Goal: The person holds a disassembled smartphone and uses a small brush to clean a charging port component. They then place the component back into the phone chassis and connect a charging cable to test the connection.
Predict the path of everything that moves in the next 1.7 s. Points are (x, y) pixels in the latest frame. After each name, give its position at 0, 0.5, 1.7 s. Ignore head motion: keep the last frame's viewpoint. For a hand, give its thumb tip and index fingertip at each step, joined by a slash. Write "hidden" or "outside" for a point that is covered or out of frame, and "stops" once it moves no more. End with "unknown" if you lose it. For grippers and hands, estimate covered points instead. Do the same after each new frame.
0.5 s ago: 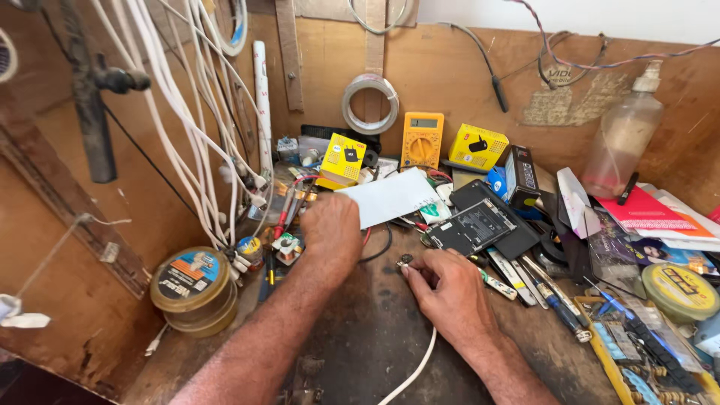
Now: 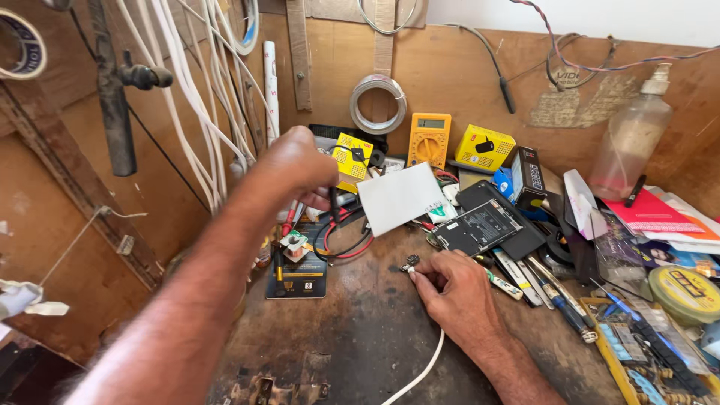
thin metal hand tool: (334, 205) (373, 217) (372, 237)
left hand: (333, 176)/(326, 176) (389, 223)/(368, 205) (389, 252)/(370, 242)
right hand: (416, 279)/(422, 274) (416, 283)/(417, 276) (414, 296)/(416, 288)

